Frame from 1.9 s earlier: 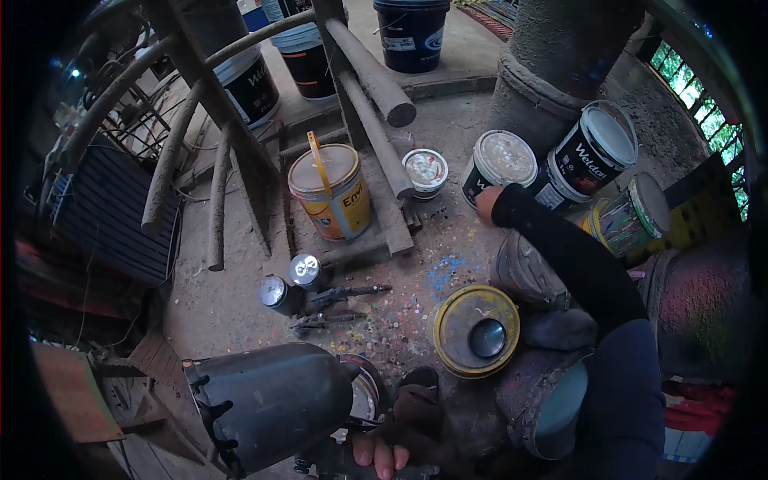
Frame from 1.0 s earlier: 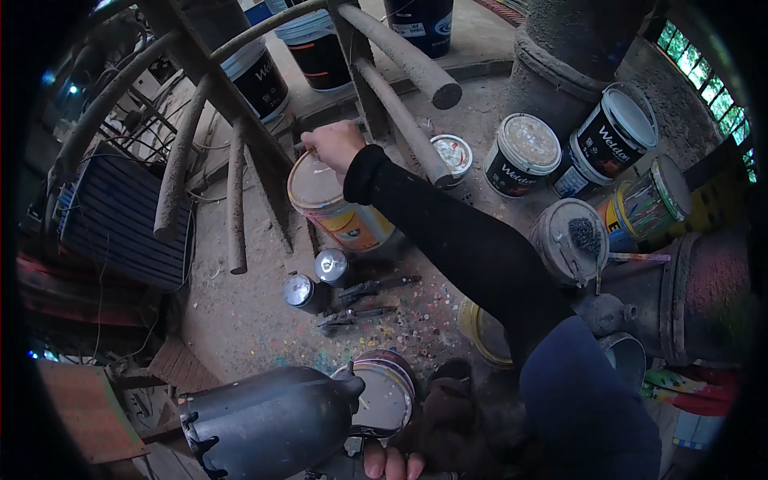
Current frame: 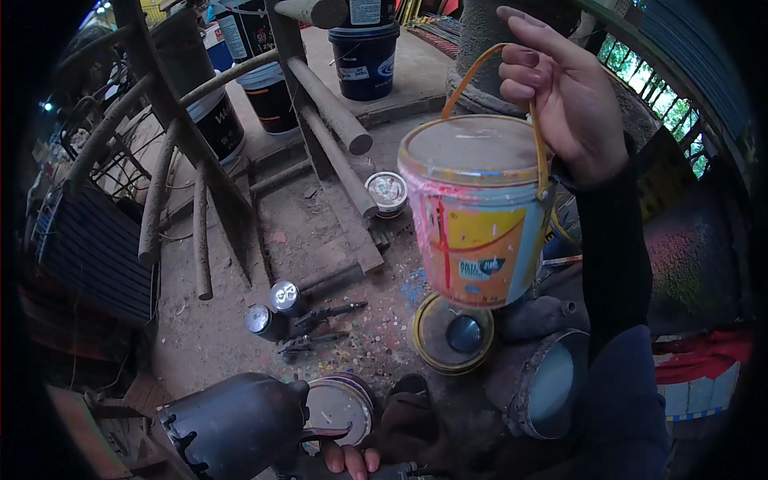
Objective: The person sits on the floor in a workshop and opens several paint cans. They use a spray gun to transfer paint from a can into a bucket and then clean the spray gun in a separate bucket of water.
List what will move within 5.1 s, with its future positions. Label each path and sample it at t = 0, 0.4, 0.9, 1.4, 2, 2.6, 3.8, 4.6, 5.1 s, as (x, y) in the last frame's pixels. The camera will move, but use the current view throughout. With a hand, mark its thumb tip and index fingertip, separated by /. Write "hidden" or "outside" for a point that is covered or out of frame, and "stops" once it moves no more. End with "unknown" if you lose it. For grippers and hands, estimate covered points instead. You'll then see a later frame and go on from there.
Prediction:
orange and yellow paint pail with handle: (475, 210) (479, 141) (472, 147) stops
yellow paint can with shiny metal cap: (454, 334) (454, 334) (454, 334) (454, 334) (454, 334) (454, 334) (431, 275) (423, 256) (423, 256)
spray gun with large metal cup: (266, 432) (280, 424) (294, 419) (318, 433) (385, 457) (393, 460) (310, 449) (329, 443) (503, 429)
left hand: outside/(304, 459) outside/(314, 449) outside/(327, 443) outside/(354, 469) outside/(408, 465) outside/(412, 466) outside outside/(363, 479) outside/(487, 446)
right hand: (524, 28)/(509, 20) (496, 77)/(501, 64) (498, 121)/(502, 108) (595, 256)/(590, 258) (630, 431)/(631, 429) (465, 376)/(462, 366) (440, 299)/(441, 296) (436, 372)/(433, 363) (646, 461)/(645, 458)

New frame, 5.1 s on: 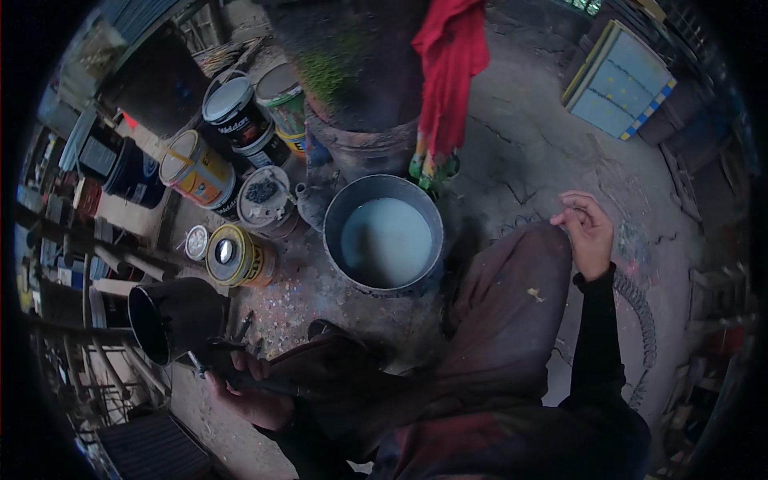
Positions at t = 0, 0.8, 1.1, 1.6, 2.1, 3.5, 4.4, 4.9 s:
spray gun with large metal cup: (198, 336) (241, 298) (266, 285) (268, 278) (316, 220) (308, 190) (363, 220) (387, 233)
blue coiled air hose: (630, 294) (630, 294) (609, 222) (596, 231) (649, 300) (631, 376) (593, 446) (436, 427)
left hand: (207, 377)/(218, 350) (235, 327)/(266, 319) (255, 318)/(275, 306) (258, 315)/(280, 300) (293, 260)/(336, 241) (304, 225)/(359, 211) (355, 252)/(383, 250) (377, 278)/(375, 260)
right hand: (566, 213)/(558, 212) (518, 303)/(519, 300) (479, 308)/(475, 303) (499, 285)/(502, 285) (603, 246)/(589, 248) (536, 267)/(531, 271) (447, 309)/(445, 303) (395, 284)/(389, 261)

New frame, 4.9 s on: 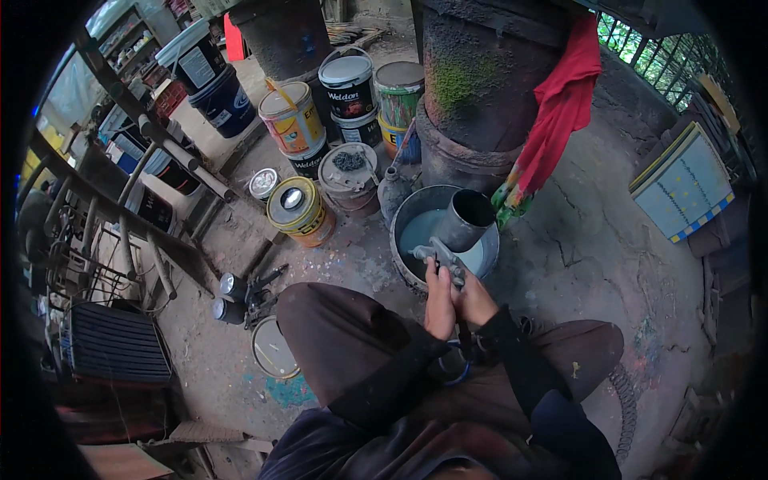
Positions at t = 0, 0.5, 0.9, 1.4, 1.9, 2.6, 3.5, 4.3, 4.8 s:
spray gun with large metal cup: (454, 235) (443, 240) (439, 238) (435, 240) (431, 242) (436, 240) (456, 235) (458, 241) (458, 243)
blue coiled air hose: (522, 326) (453, 316) (433, 311) (424, 309) (420, 301) (432, 306) (466, 359) stops
left hand: (433, 268)/(433, 255) (440, 301)/(442, 296) (431, 303)/(429, 301) (410, 300)/(409, 303) (388, 288)/(395, 292) (398, 279)/(402, 282) (432, 247)/(425, 260) (433, 248)/(428, 265) (434, 248)/(431, 266)
right hand: (444, 281)/(444, 261) (448, 233)/(434, 237) (436, 235)/(426, 240) (431, 237)/(424, 243) (435, 239)/(423, 248) (438, 236)/(432, 243) (450, 275)/(458, 258) stops

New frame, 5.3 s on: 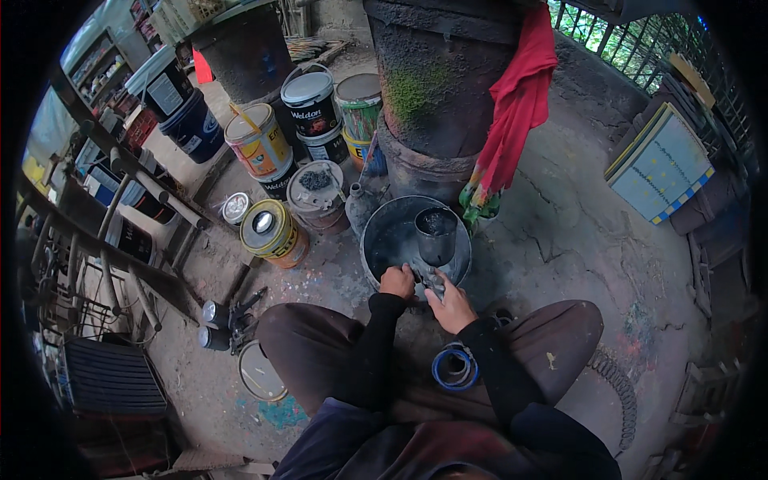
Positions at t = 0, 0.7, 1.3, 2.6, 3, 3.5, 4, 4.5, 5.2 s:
spray gun with large metal cup: (432, 252) (432, 253) (432, 253) (429, 254) (422, 251) (414, 267) (405, 256) (413, 246) (405, 249)
blue coiled air hose: (456, 366) (456, 366) (458, 367) (455, 366) (449, 368) (428, 385) (420, 333) (434, 334) (444, 317)
left hand: (406, 262)/(406, 278) (406, 263)/(405, 279) (407, 264)/(406, 279) (405, 263)/(405, 280) (385, 265)/(381, 284) (395, 256)/(386, 248) (396, 263)/(386, 252) (397, 270)/(390, 265) (397, 271)/(393, 264)
right hand: (429, 292)/(436, 269) (430, 293)/(436, 270) (430, 293)/(436, 270) (428, 294)/(433, 270) (420, 291)/(419, 293) (433, 275)/(418, 288) (416, 252)/(407, 259) (407, 259)/(408, 264) (418, 247)/(409, 255)

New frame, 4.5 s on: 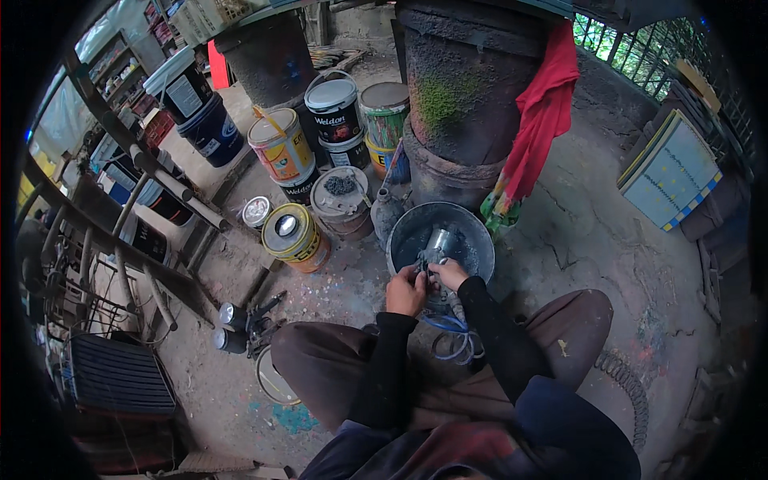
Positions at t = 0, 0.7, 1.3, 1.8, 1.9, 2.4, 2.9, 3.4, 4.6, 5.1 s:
spray gun with large metal cup: (434, 252) (427, 255) (440, 256) (443, 250) (443, 251) (438, 263) (440, 266) (439, 243) (408, 243) (415, 245)
blue coiled air hose: (454, 340) (463, 322) (468, 338) (458, 369) (450, 369) (472, 351) (468, 350) (464, 333) (413, 336) (416, 334)
thin paintbrush: (362, 192) (362, 192) (362, 192) (362, 192) (362, 192) (367, 192) (372, 192) (479, 180) (453, 243) (463, 233)
left hand: (420, 275)/(412, 270) (422, 275)/(417, 269) (438, 276)/(425, 275) (444, 267)/(429, 268) (447, 271)/(434, 267) (454, 274)/(430, 270) (454, 275)/(430, 269) (438, 265)/(412, 245) (404, 260)/(380, 234) (409, 262)/(387, 237)
right hand: (428, 265)/(428, 271) (438, 253)/(430, 262) (438, 273)/(443, 274) (440, 297)/(445, 277) (441, 300)/(442, 281) (363, 199)/(367, 194) (365, 184)/(369, 179) (509, 179)/(519, 183) (468, 242)/(472, 239) (479, 240)/(485, 235)

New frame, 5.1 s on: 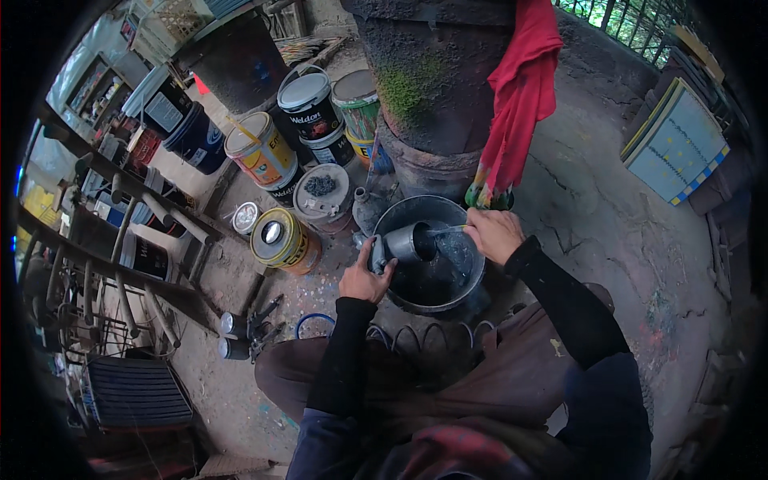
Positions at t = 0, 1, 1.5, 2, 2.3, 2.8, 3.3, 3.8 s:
thin paintbrush: (449, 229) (443, 252) (435, 249) (439, 226) (444, 221) (448, 224) (446, 249) (434, 244)
right hand: (466, 237)/(473, 231) (453, 248)/(459, 245) (440, 250)/(450, 247) (446, 231)/(456, 225) (456, 226)/(467, 219) (464, 229)/(471, 223) (455, 243)/(469, 242) (439, 243)/(448, 238)

